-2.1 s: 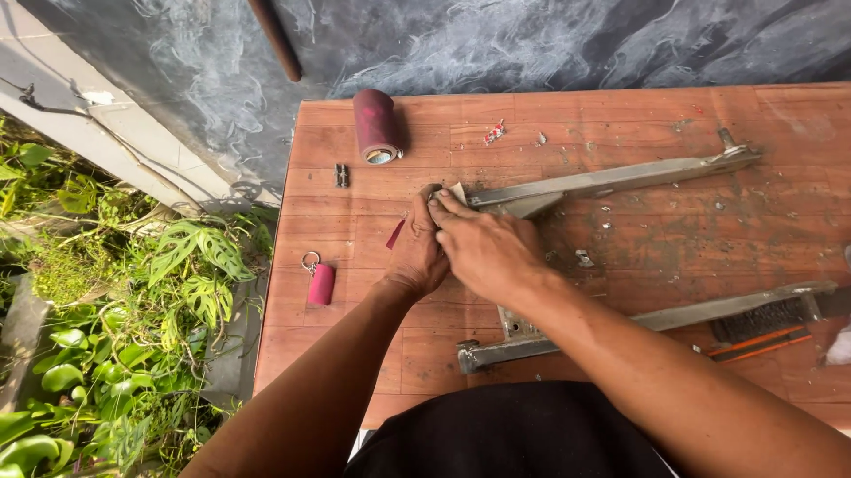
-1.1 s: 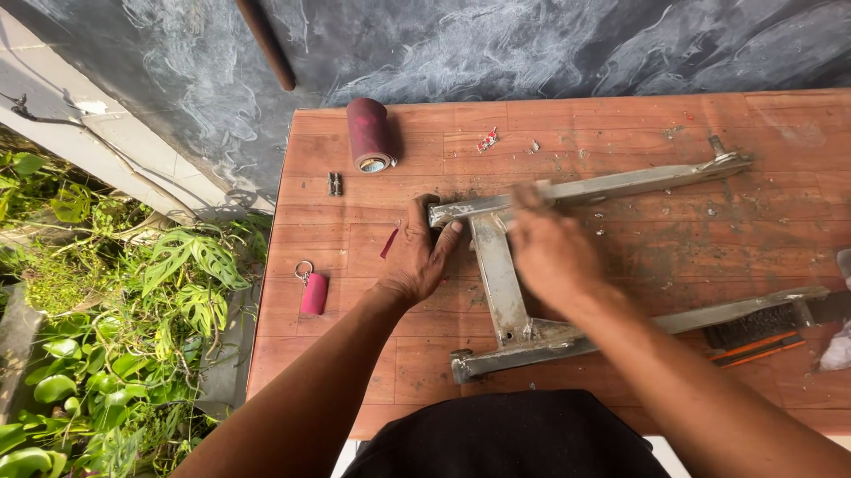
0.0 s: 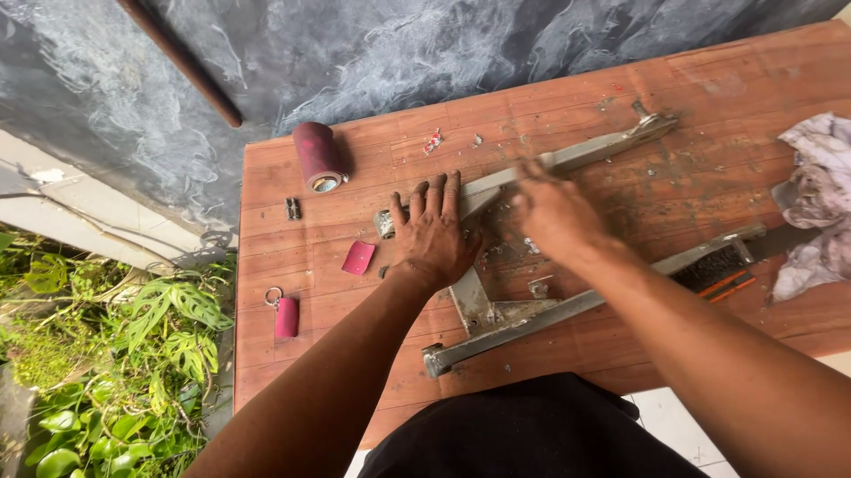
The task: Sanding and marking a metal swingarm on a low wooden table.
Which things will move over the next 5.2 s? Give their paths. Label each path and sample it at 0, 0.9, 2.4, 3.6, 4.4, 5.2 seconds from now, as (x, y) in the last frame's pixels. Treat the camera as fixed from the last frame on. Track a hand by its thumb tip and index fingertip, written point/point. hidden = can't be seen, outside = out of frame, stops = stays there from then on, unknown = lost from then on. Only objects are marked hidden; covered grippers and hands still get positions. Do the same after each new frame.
grey metal swingarm: (545, 243) (527, 224) (546, 235) (527, 240) (533, 240) (536, 242)
small beige sandpaper piece: (535, 166) (597, 191) stops
orange utility knife: (725, 285) (725, 285) hidden (537, 230) (528, 238) (527, 237)
left hand: (479, 230)/(451, 171) (538, 221)/(510, 149) (513, 198)/(495, 145) (466, 227)/(417, 181) (467, 230)/(417, 186) (468, 232)/(418, 188)
right hand: (522, 202)/(512, 170) (632, 196)/(628, 178) (711, 298)/(712, 281) (520, 199)/(507, 171) (510, 208)/(503, 183) (509, 208)/(503, 186)

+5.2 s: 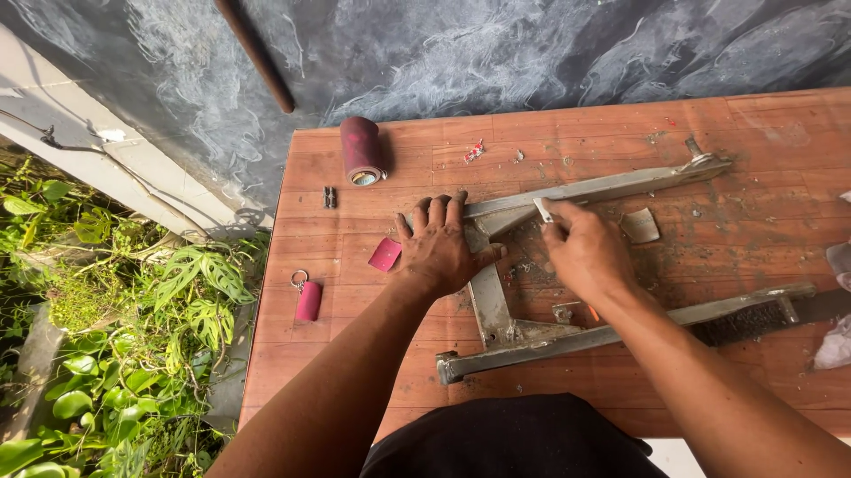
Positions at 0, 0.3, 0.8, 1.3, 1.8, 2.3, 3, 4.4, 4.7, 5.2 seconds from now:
orange utility knife: (568, 260) (565, 261) (565, 258) (572, 254) (559, 253) (554, 249) (553, 244) (559, 242) (552, 249) (541, 253)
right hand: (551, 229)/(547, 206) (545, 231)/(538, 206) (552, 228)/(543, 200) (558, 224)/(554, 200) (544, 231)/(535, 205) (539, 227)/(530, 204) (538, 225)/(527, 204) (540, 228)/(534, 207) (538, 233)/(531, 210) (525, 240)/(518, 222)

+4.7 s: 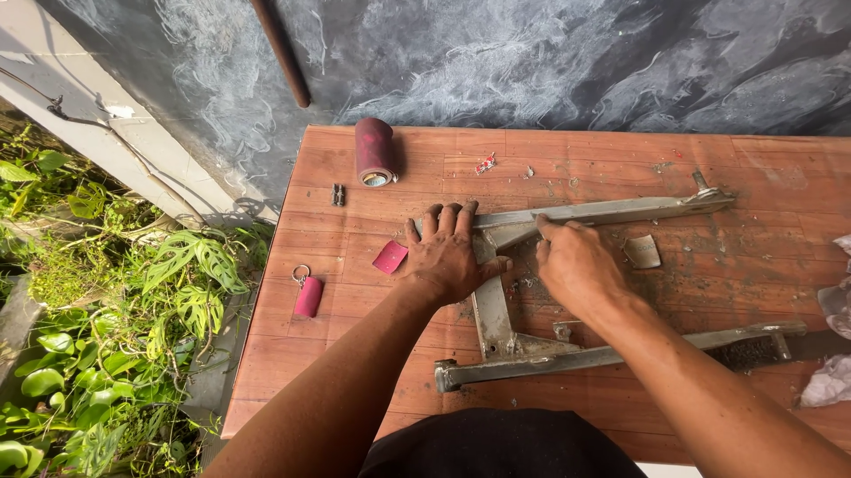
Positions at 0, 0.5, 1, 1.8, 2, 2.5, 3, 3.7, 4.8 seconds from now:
orange utility knife: (560, 270) (548, 273) (560, 269) (566, 272) (558, 281) (561, 273) (585, 271) (570, 269) (606, 267)
right hand: (548, 253)/(541, 230) (534, 258)/(527, 240) (546, 250)/(536, 228) (551, 251)/(548, 230) (538, 260)/(536, 239) (550, 255)/(547, 229) (571, 255)/(567, 224) (565, 255)/(560, 214) (600, 241)/(600, 228)

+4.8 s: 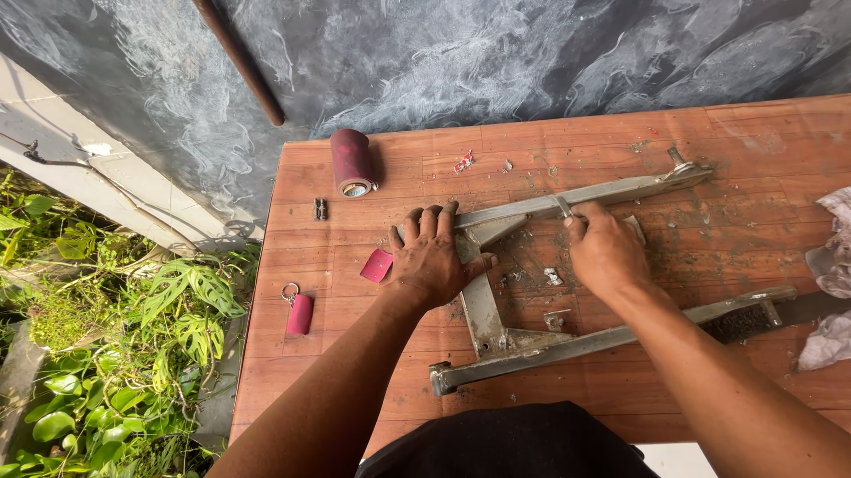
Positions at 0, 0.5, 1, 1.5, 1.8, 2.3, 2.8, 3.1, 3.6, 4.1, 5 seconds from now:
small beige sandpaper piece: (636, 230) (636, 230) (636, 230) (636, 230) (636, 230) (636, 230) (636, 230) (624, 231) (555, 213) (551, 210) (585, 194)
orange utility knife: (588, 250) (568, 270) (566, 268) (560, 269) (550, 267) (563, 249) (598, 264) (622, 274) stops
left hand: (496, 256)/(452, 204) (495, 257)/(452, 205) (495, 256)/(452, 204) (495, 257)/(452, 204) (494, 256)/(450, 203) (496, 255)/(460, 202) (500, 265)/(471, 210) (520, 277)/(470, 226) (519, 306)/(473, 242) (512, 304)/(468, 241) (504, 296)/(464, 238)
right hand: (578, 224)/(578, 211) (552, 232)/(553, 224) (554, 230)/(560, 221) (533, 238)/(537, 231) (529, 237)/(526, 232) (553, 245)/(548, 229) (589, 269)/(587, 253) (614, 244)/(609, 229) (551, 223)/(536, 214) (558, 220)/(546, 214) (595, 209)/(583, 206)

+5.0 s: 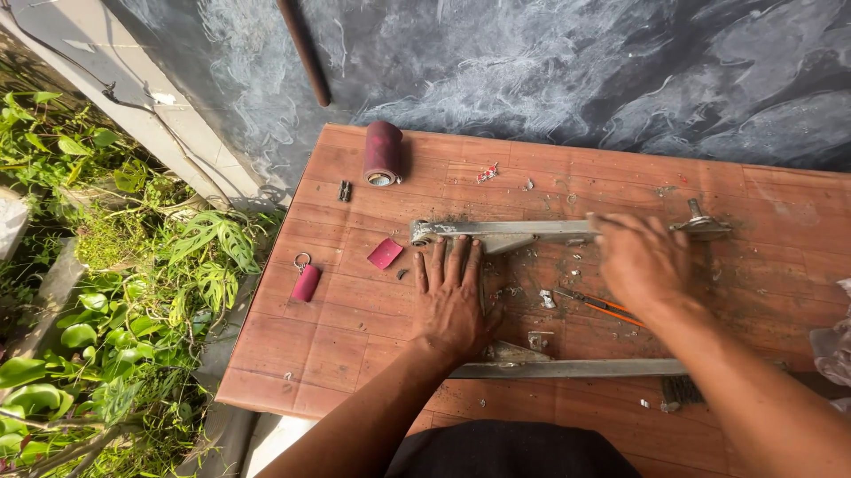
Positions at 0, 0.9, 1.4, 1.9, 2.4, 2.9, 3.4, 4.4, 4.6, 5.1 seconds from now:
grey metal swingarm: (553, 297) (562, 297) (565, 301) (564, 300) (568, 299) (570, 295) (566, 301) (569, 300) stops
small beige sandpaper piece: (597, 223) (601, 222) (516, 230) (653, 226) (580, 227) (627, 216) (585, 224) (610, 226) (595, 258) (647, 351)
left hand: (501, 307)/(474, 242) (496, 273)/(450, 203) (500, 274)/(457, 206) (491, 281)/(455, 205) (503, 272)/(461, 203) (502, 272)/(463, 202) (501, 274)/(461, 206) (504, 273)/(462, 207) (508, 267)/(473, 210) (510, 260)/(497, 225)
right hand: (611, 241)/(601, 236) (609, 251)/(594, 225) (511, 256)/(499, 238) (650, 246)/(643, 226) (567, 258)/(557, 231) (592, 261)/(590, 215) (585, 254)/(572, 224) (595, 252)/(579, 228) (574, 279)/(552, 272) (615, 389)/(609, 356)

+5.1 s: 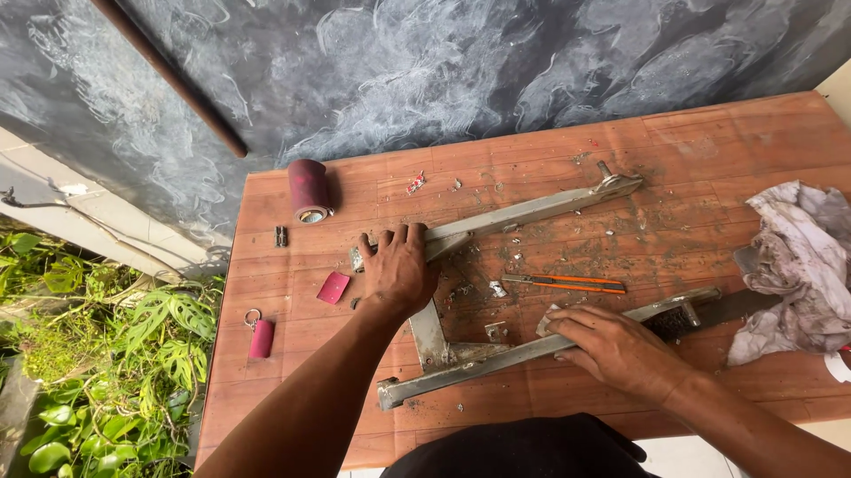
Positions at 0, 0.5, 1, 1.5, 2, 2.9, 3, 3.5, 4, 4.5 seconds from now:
grey metal swingarm: (503, 281) (477, 247) (470, 228) (470, 220) (487, 192) (495, 203) (498, 204) (512, 204) (501, 199) (493, 200)
small beige sandpaper piece: (549, 321) (528, 275) (525, 246) (525, 253) (525, 231) (525, 235) (524, 234) (528, 217) (546, 216) (584, 201)
left hand: (437, 265)/(416, 235) (409, 235)/(394, 207) (404, 223)/(378, 204) (411, 216)/(382, 197) (409, 177)/(397, 128) (436, 202)/(377, 174) (439, 212)/(389, 177) (456, 227)/(425, 184) (445, 222)/(417, 180) (416, 217)/(402, 194)
right hand: (562, 358)/(549, 328) (536, 298)/(530, 284) (537, 274)/(525, 254) (534, 272)/(531, 255) (536, 244)/(534, 241) (536, 267)/(520, 233) (536, 270)/(518, 232) (530, 263)/(523, 217) (520, 254)/(532, 206) (558, 239)/(583, 201)

